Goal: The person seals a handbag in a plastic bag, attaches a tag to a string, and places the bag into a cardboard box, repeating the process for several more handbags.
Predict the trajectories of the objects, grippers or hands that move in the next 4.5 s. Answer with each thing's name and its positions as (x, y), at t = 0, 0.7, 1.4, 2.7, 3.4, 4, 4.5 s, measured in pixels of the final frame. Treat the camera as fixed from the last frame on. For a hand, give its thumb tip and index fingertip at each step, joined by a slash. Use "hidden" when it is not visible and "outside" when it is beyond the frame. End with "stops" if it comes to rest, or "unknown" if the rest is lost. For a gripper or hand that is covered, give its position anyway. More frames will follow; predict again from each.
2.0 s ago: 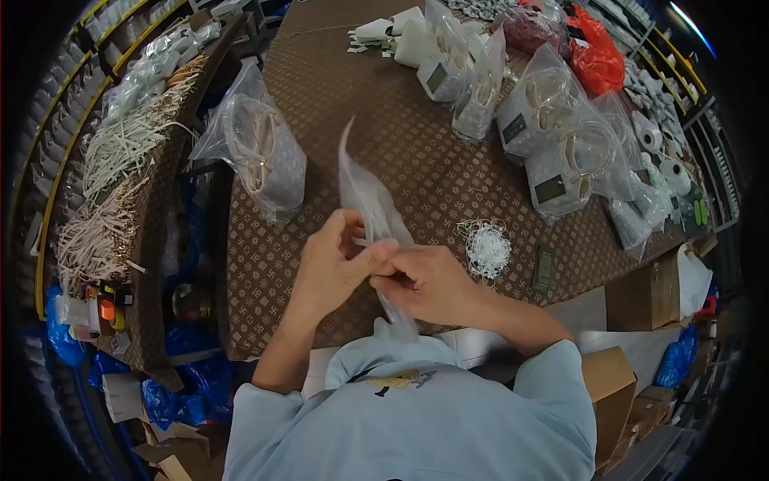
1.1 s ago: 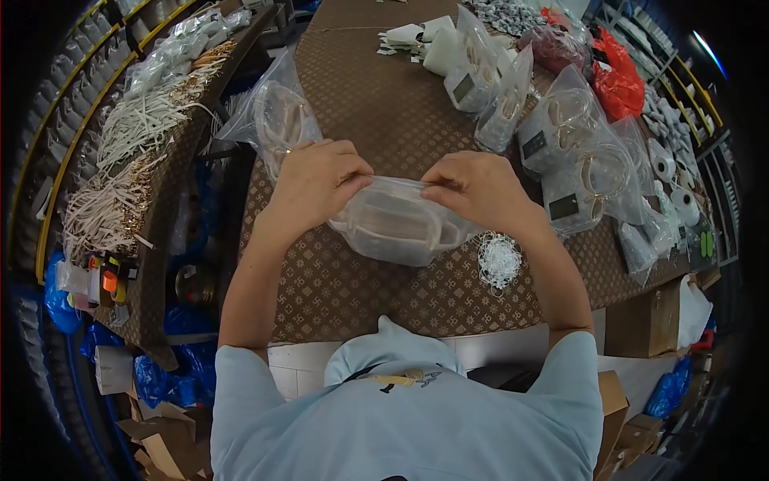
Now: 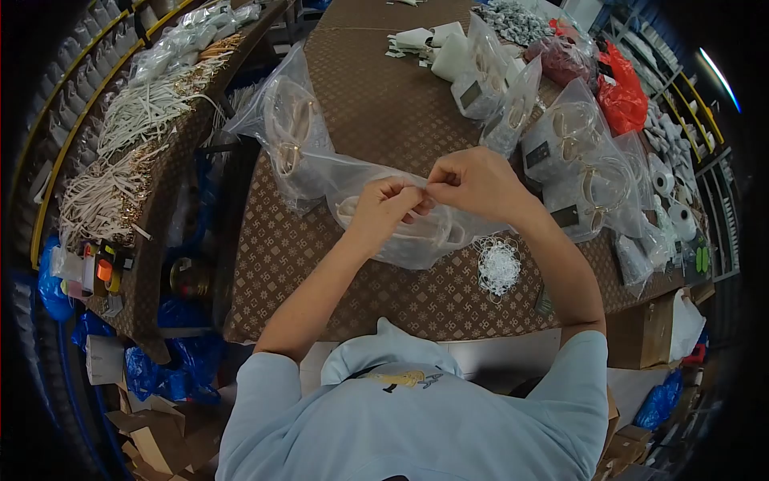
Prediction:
white handbag in clear plastic bag: (402, 226) (406, 204) (412, 205) (395, 209) (391, 201) stops
dark green tag: (550, 293) (550, 293) (550, 293) (550, 293) (550, 278) (463, 281) (449, 290)
small stack of dark green tags: (543, 301) (543, 301) (543, 301) (543, 301) (551, 281) (463, 291) (556, 285)
left hand: (417, 191)/(427, 198) (402, 239)/(404, 220) (442, 235)/(444, 230) (415, 193)/(410, 184) (478, 313)/(476, 297) (468, 277)/(461, 258) (445, 273)/(447, 280)
right hand: (433, 191)/(439, 189) (456, 168)/(460, 151) (455, 175)/(462, 152) (523, 266)/(536, 264) (539, 283)/(549, 284) (468, 302)/(459, 291) (553, 291)/(561, 294)

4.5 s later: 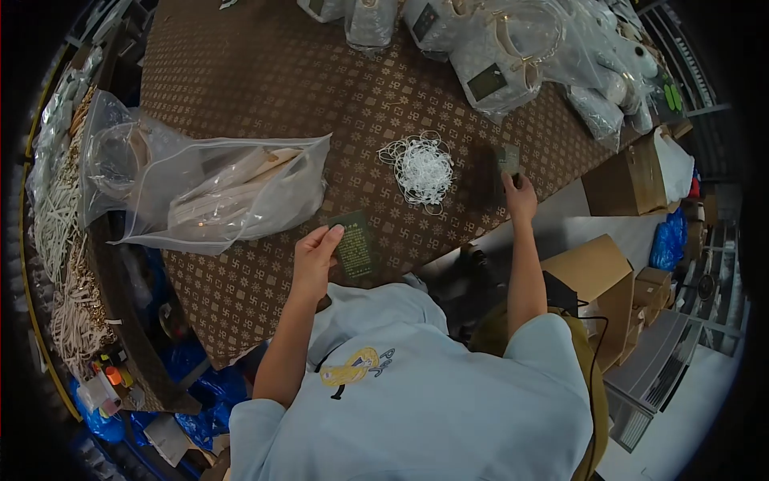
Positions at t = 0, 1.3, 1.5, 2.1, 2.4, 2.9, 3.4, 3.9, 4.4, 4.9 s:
dark green tag: (352, 245) (373, 272) (378, 253) (335, 297) (312, 295) (312, 305) (305, 297) (304, 280) (303, 336) hidden
small stack of dark green tags: (508, 165) (498, 181) stops
white tag string: hidden (473, 128) (393, 226) (327, 272) (328, 262) (322, 276) (327, 266) (311, 264) (317, 289) (290, 272)
left hand: (338, 229)/(347, 232) (362, 251)/(369, 251) (357, 230)/(374, 224) (332, 294)/(339, 286) (307, 280)/(314, 268) (315, 292)/(315, 275) (307, 283)/(298, 264) (314, 292)/(302, 270) (303, 297)/(310, 283) (278, 282)/(270, 271)
right hand: (505, 174)/(518, 173) (474, 133)/(468, 118) (398, 237)/(397, 224) (336, 274)/(324, 263) (341, 247)/(336, 249) (326, 283)/(330, 282) (331, 270)/(331, 269) (319, 266)/(321, 266) (315, 293)/(321, 289) (300, 283)/(294, 276)

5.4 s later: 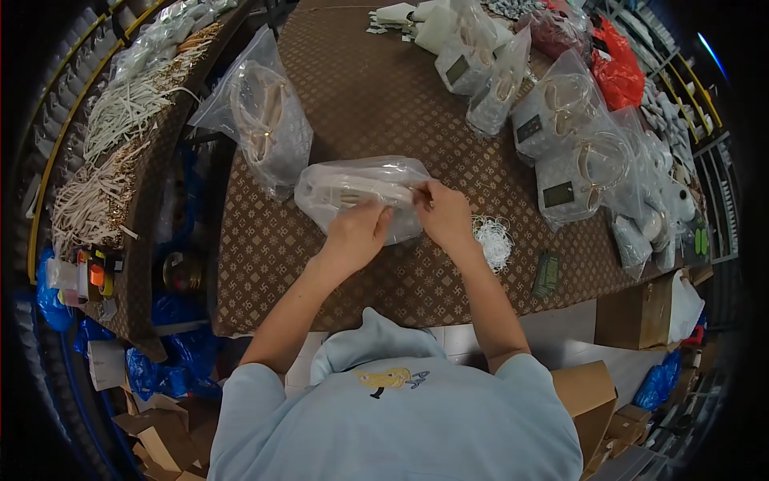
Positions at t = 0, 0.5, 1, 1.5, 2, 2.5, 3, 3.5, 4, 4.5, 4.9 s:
white handbag in clear plastic bag: (364, 196) (361, 194) (356, 194) (350, 188) (346, 193) (353, 185) stops
dark green tag: hidden hidden hidden (398, 236) (417, 233) (416, 235) (405, 251) (413, 250) (417, 249) (407, 254) (408, 239)
white tag string: hidden hidden hidden hidden (395, 202) (408, 218) (405, 228) (394, 218) (397, 222) (394, 222) (391, 215)
left hand: (388, 213)/(385, 214) (390, 198)/(400, 185) (389, 196)/(399, 181) (371, 221)/(373, 212) (424, 270)/(417, 254) (407, 243)/(399, 241) (395, 231)/(401, 228) (389, 224)/(393, 220) (389, 225)/(394, 220) (387, 223)/(391, 221) (385, 218)/(390, 217)
right hand: (415, 195)/(420, 191) (409, 195)/(408, 193) (413, 204)/(409, 201) (399, 201)/(389, 178) (398, 196)/(396, 194) (411, 207)/(409, 206) (408, 214)/(408, 211) (405, 225)/(406, 218) (407, 223)/(408, 217) (402, 224)/(406, 218) (402, 242)/(395, 212)

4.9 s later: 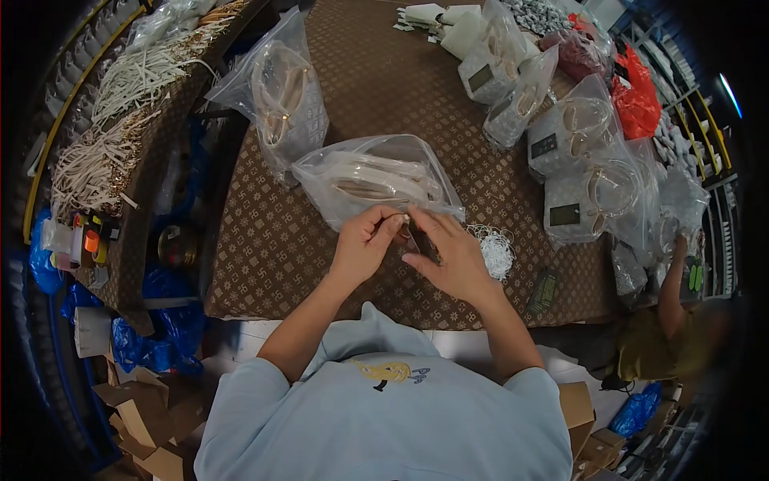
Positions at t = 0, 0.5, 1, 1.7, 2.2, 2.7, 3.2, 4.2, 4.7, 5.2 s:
white handbag in clear plastic bag: (377, 180) (372, 190) (365, 197) (388, 178) (383, 190) (385, 188) (388, 192) (534, 248) (613, 258) (610, 244)
white handbag in clear plastic bag: (281, 96) (281, 96) (281, 96) (281, 96) (281, 96) (281, 96) (281, 96) (281, 96) (301, 98) (305, 91)
dark green tag: (421, 243) (433, 259) (412, 188) (408, 213) (406, 232) (410, 233) (407, 230) (505, 301) (587, 259) (584, 251)
white tag string: (406, 216) (426, 221) (444, 168) hidden hidden hidden hidden hidden hidden hidden
left hand: (400, 219)/(405, 218) (363, 245)/(370, 232) (371, 274)/(379, 270) (360, 204)/(372, 182) (290, 137)/(291, 122) (489, 179)/(490, 173) (346, 139)/(342, 138) (243, 149)/(239, 133) (225, 78)/(187, 81) (275, 82)/(272, 84)
right hand: (415, 245)/(412, 215) (430, 232)/(421, 209) (434, 183)/(437, 185) (485, 193)/(488, 181) (502, 188)/(507, 183) (503, 188)/(511, 185) (504, 182)/(511, 180) (548, 295)/(561, 289) (615, 269)/(614, 274) (595, 255)/(613, 254)

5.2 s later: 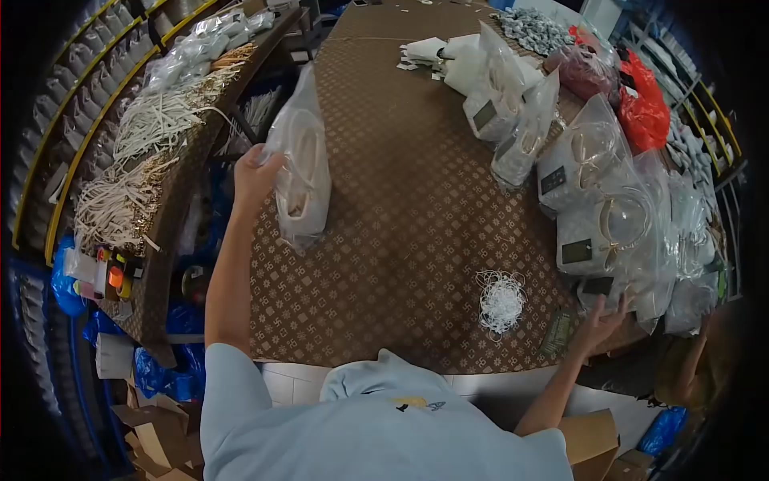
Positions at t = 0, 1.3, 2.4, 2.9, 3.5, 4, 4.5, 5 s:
white handbag in clear plastic bag: (298, 162) (372, 264) (385, 255) (372, 259) (387, 274) (365, 255) (368, 247) (379, 271)
dark green tag: hidden hidden hidden hidden hidden hidden (566, 347) (567, 327)
left hand: (273, 149)/(272, 149) (287, 214)/(281, 205) (407, 290)/(408, 298) (418, 297)/(413, 287) (413, 263)/(411, 263) (396, 277)/(401, 261) (424, 270)/(429, 259) (404, 302)/(403, 279)
right hand: (604, 296)/(623, 292) (415, 234)/(421, 225) (425, 198)/(434, 194) (404, 244)/(404, 220) (409, 244)/(403, 214) (414, 284)/(411, 252) (419, 270)/(420, 247) (545, 318)/(562, 317)

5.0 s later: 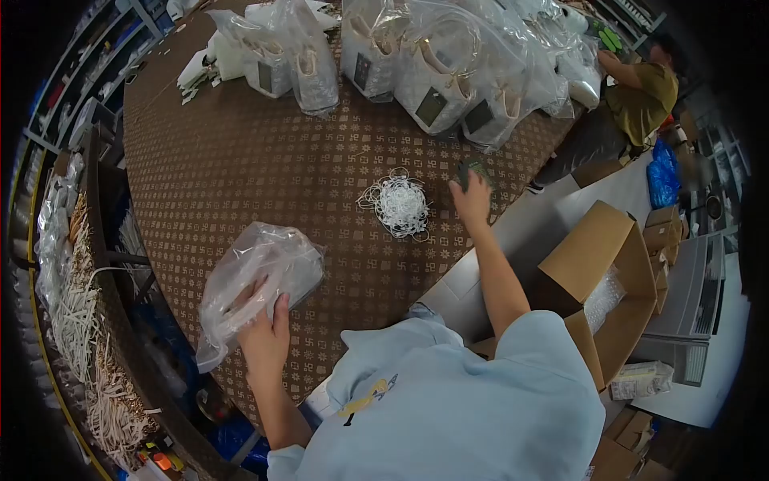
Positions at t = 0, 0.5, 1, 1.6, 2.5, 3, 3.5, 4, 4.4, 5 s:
dark green tag: (473, 176) (468, 169) (338, 293) (339, 308) (297, 315) (296, 324) (295, 334) (305, 357) (304, 345) (284, 343)
white tag string: hidden hidden (430, 216) (423, 224) (351, 289) (340, 297) (337, 295) (331, 314) (330, 304) (309, 292)
left hand: (280, 296)/(265, 278) (342, 324)/(337, 315) (333, 290)/(342, 284) (342, 300)/(334, 280) (319, 284)/(321, 279) unknown
right hand: (451, 185)/(467, 170) (476, 169)/(484, 171) (431, 216)/(430, 216) (425, 216)/(427, 219) (385, 294)/(373, 288) (389, 300)/(370, 299) (345, 305)/(326, 285) (338, 319)/(303, 300) (337, 307)/(335, 303) (316, 294)/(318, 287)

